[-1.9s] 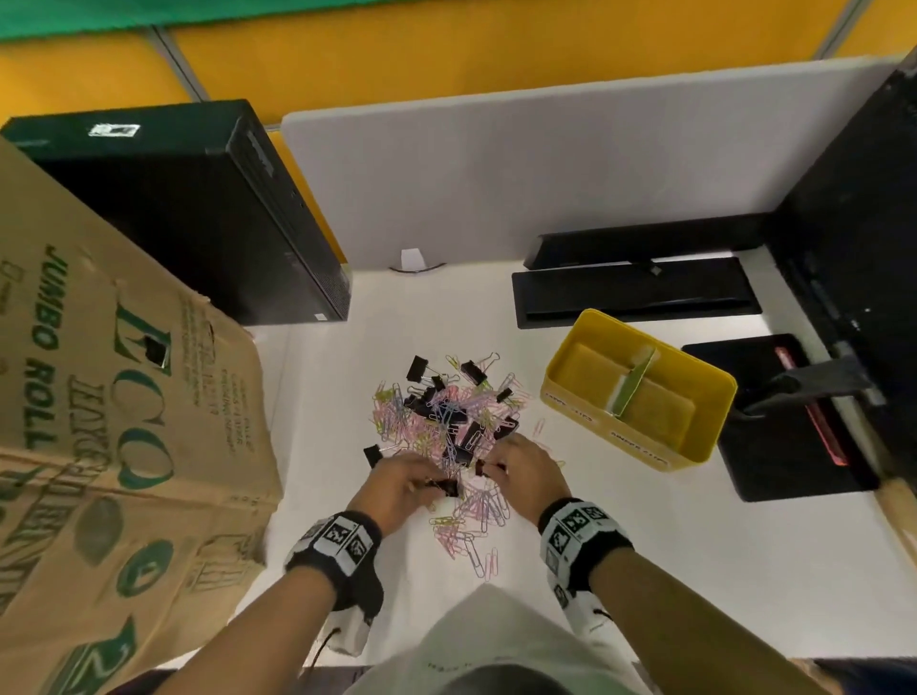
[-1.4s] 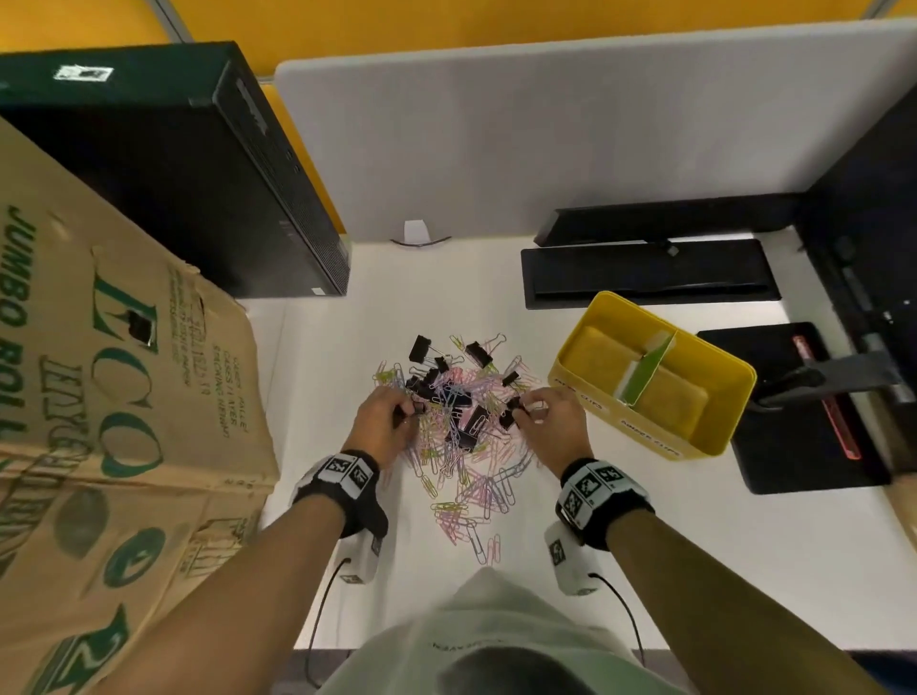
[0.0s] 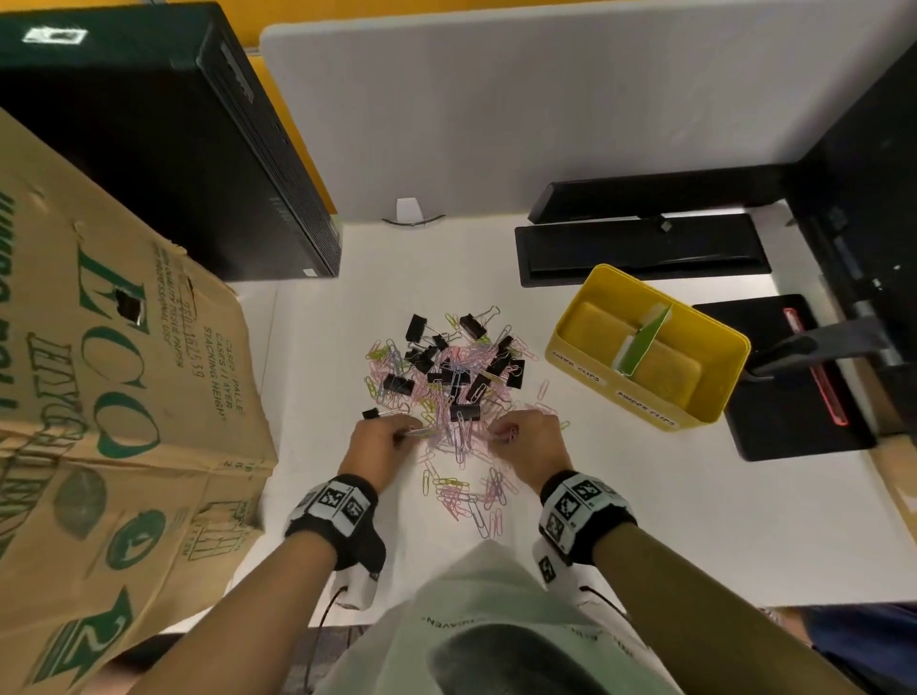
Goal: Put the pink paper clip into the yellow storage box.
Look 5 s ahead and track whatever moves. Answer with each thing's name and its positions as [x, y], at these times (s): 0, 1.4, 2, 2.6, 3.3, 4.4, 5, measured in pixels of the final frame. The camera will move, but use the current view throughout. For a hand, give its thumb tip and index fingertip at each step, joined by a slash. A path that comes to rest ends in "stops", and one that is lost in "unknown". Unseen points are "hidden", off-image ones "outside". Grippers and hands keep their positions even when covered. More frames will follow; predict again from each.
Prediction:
bunch of colored paper clips: [417, 431] [537, 298] [643, 260] hidden hidden hidden hidden
bunch of colored paper clips: [494, 434] [557, 415] [667, 312] [627, 324] [591, 335] stops
left hand: [412, 438]/[422, 426] [522, 289]/[543, 283] [633, 246]/[649, 246] [513, 323]/[523, 323] [488, 441]/[508, 412] [460, 491]/[456, 501] [481, 487]/[482, 449]
right hand: [496, 443]/[492, 435] [575, 422]/[583, 404] [688, 325]/[701, 306] [584, 316]/[586, 301] [528, 441]/[550, 393] [508, 467]/[509, 468] [489, 470]/[512, 413]

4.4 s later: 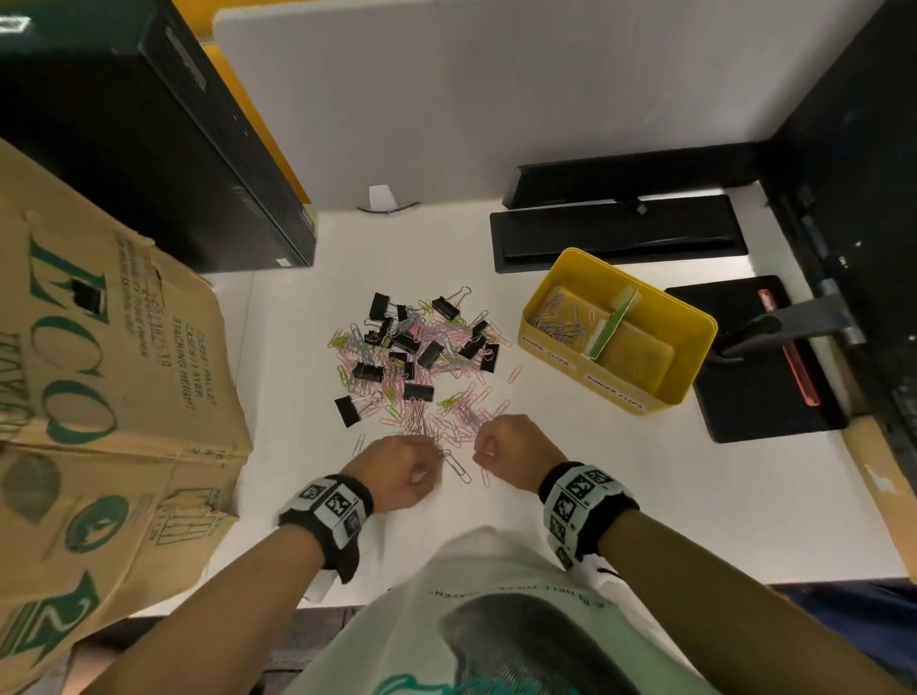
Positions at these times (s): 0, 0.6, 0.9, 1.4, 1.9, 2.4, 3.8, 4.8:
bunch of colored paper clips: hidden hidden [450, 424] [446, 393] [564, 296] hidden hidden hidden
bunch of pink paper clips: hidden [469, 434] [467, 430] [517, 413] [597, 312] hidden [561, 321] [561, 321]
bunch of pink paper clips: hidden hidden hidden hidden hidden hidden [468, 432] [522, 298]
bunch of pink paper clips: hidden hidden hidden hidden hidden hidden [477, 433] [539, 383]
left hand: [427, 476]/[424, 486] [451, 472]/[453, 434] [436, 453]/[447, 446] [455, 401]/[454, 399] [566, 305]/[568, 299] [453, 368]/[465, 365] [453, 436]/[457, 426] [533, 302]/[536, 290]
right hand: [476, 452]/[479, 452] [459, 455]/[484, 399] [479, 435]/[473, 427] [504, 416]/[506, 407] [586, 314]/[591, 297] [551, 306]/[548, 288] [471, 443]/[474, 420] [531, 391]/[534, 379]

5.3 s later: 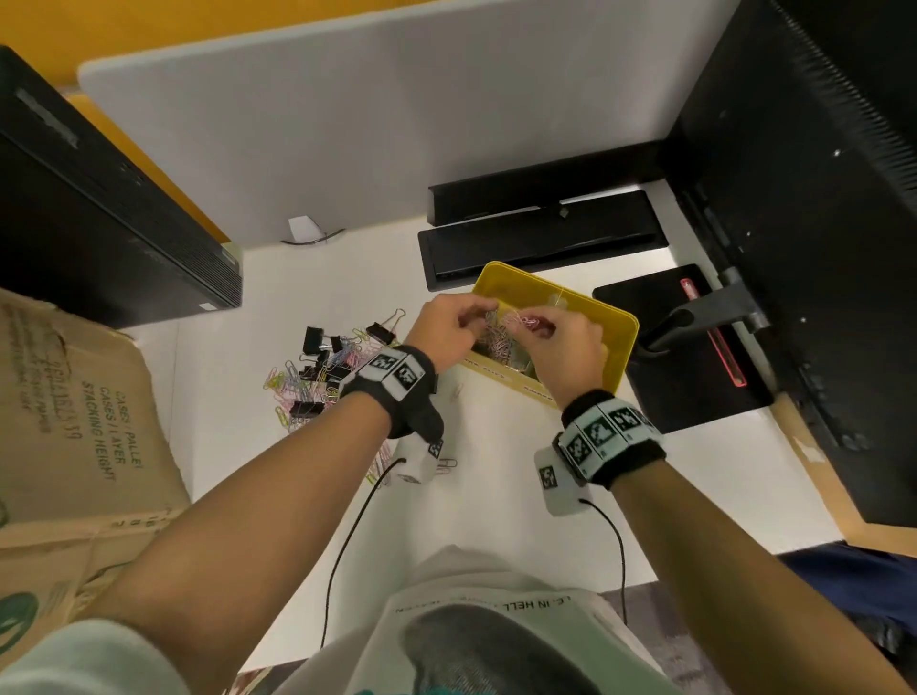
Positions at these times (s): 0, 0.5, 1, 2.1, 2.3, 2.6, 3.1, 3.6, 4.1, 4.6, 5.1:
black binder clip: [346, 417] [346, 417] [346, 417] [373, 407] [349, 396] [345, 376] stops
bunch of pink paper clips: [534, 324] [494, 328] [494, 328] hidden hidden hidden hidden hidden hidden hidden hidden
bunch of pink paper clips: hidden hidden hidden hidden hidden hidden hidden [403, 456] [384, 441] [466, 307] [483, 310]
bunch of pink paper clips: hidden hidden hidden hidden hidden hidden [409, 458] [410, 458] [414, 440] [468, 400] [520, 309]
left hand: [481, 323]/[497, 303] [370, 467]/[375, 475] [382, 460]/[389, 468] [372, 426]/[362, 405] [360, 399]/[360, 385] [372, 378]/[359, 355] [355, 473]/[359, 454] [394, 483]/[393, 433] [385, 444]/[393, 442] [476, 319]/[476, 307] [473, 305]/[483, 300]
right hand: [514, 323]/[519, 309] [434, 364]/[427, 352] [447, 446]/[434, 412] [423, 482]/[416, 436] [414, 479]/[414, 426] [396, 455]/[405, 399] [425, 482]/[434, 434] [401, 487]/[420, 421] [420, 452]/[417, 435] [454, 408]/[462, 387] [501, 316]/[515, 294]

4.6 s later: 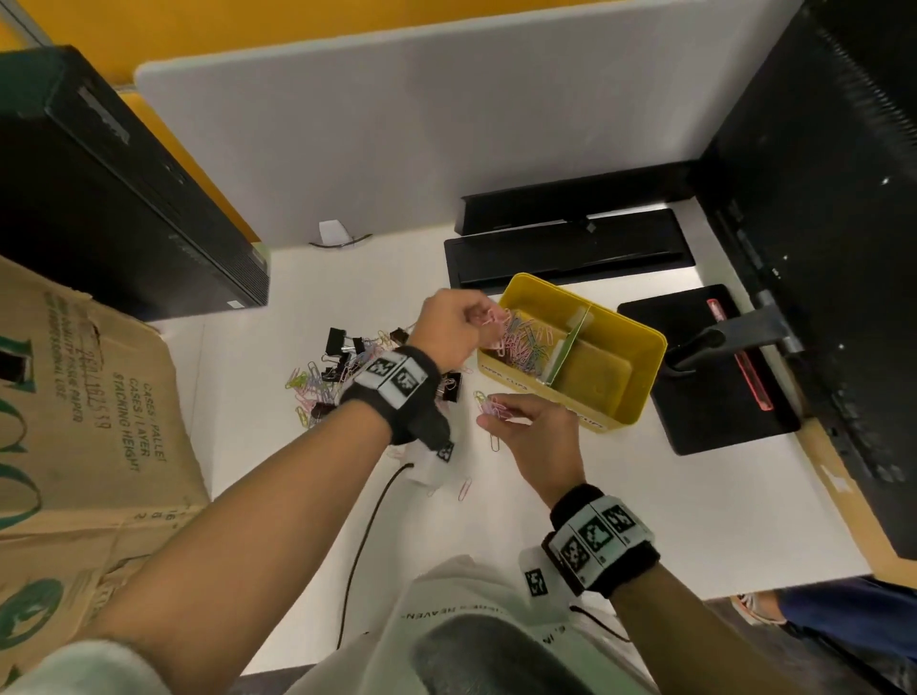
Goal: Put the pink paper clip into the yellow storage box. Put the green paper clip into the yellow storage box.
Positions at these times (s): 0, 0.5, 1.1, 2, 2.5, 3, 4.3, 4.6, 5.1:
bunch of pink paper clips: [493, 410] [549, 322] [524, 342] [524, 342] hidden hidden hidden hidden hidden
bunch of pink paper clips: hidden hidden hidden [402, 456] [413, 463] [415, 462] [519, 326] hidden hidden
left hand: [506, 330]/[505, 318] [502, 315]/[512, 310] [411, 461]/[411, 429] [380, 487]/[372, 474] [410, 481]/[413, 445] [396, 475]/[403, 477] [449, 334]/[462, 329] [308, 374]/[319, 371] [325, 457]/[312, 438]
right hand: [479, 417]/[488, 397] [530, 328]/[544, 307] [436, 438]/[434, 425] [412, 495]/[417, 429] [417, 477]/[415, 456] [432, 471]/[425, 472] [517, 335]/[515, 318] [402, 378]/[388, 370] [344, 418]/[307, 406]

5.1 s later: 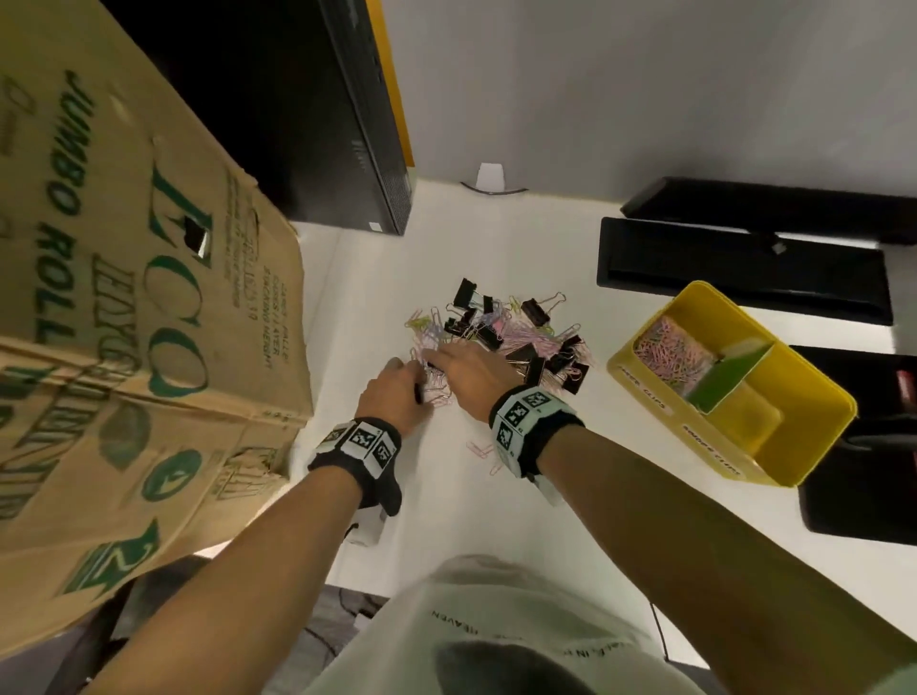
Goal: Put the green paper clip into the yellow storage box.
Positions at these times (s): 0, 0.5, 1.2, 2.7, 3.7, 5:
large black binder clip: [420, 391] [396, 301] [404, 308] stops
bunch of colored paper clips: hidden [440, 361] [440, 361] [527, 436] [525, 448] [552, 452]
left hand: [432, 408]/[422, 385] [392, 309]/[395, 296] [436, 371]/[439, 340] [516, 446]/[511, 405] [498, 435]/[508, 429] [591, 369]/[604, 370]
right hand: [462, 376]/[427, 353] [478, 322]/[469, 308] [460, 356]/[450, 321] [528, 484]/[526, 480] [551, 443]/[542, 444] [636, 357]/[628, 334]

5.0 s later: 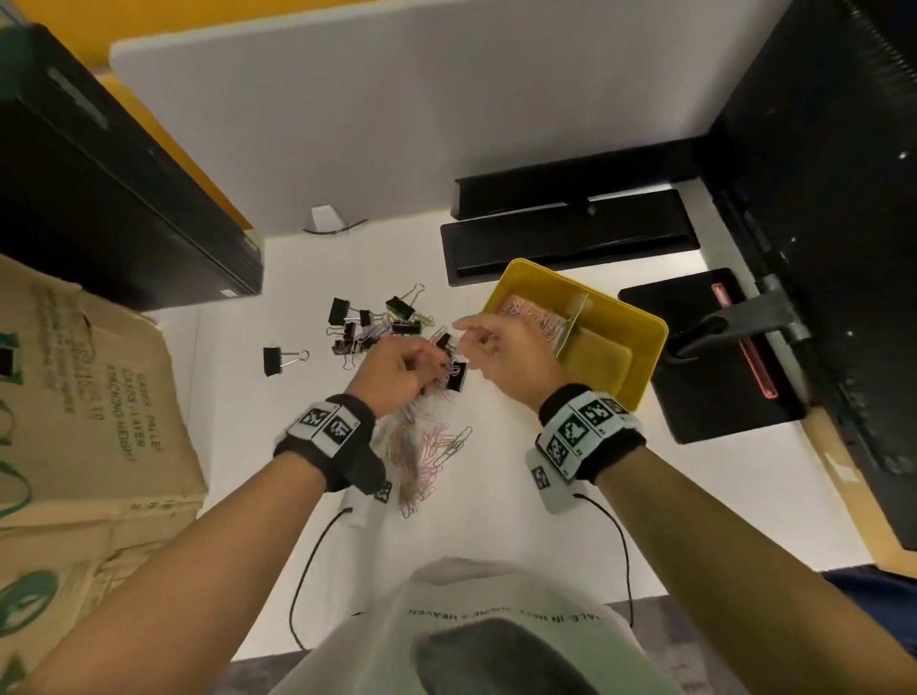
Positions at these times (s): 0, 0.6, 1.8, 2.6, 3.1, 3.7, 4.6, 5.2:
bunch of colored paper clips: [423, 451] [420, 441] [486, 313] [508, 324] [520, 330] hidden hidden hidden
bunch of pink paper clips: hidden hidden hidden [426, 448] [430, 453] [430, 432] [426, 433] [524, 372]
left hand: [437, 365]/[448, 362] [414, 457]/[401, 455] [485, 325]/[491, 306] [416, 396]/[425, 392] [420, 458]/[422, 465] [407, 442]/[420, 408] [412, 439]/[420, 434] [504, 318]/[505, 308]
right hand: [462, 342]/[454, 324] [420, 493]/[436, 421] [507, 369]/[521, 341] [468, 334]/[467, 313] [429, 479]/[433, 479] [430, 455]/[439, 398] [448, 445]/[445, 444] [512, 380]/[514, 359]

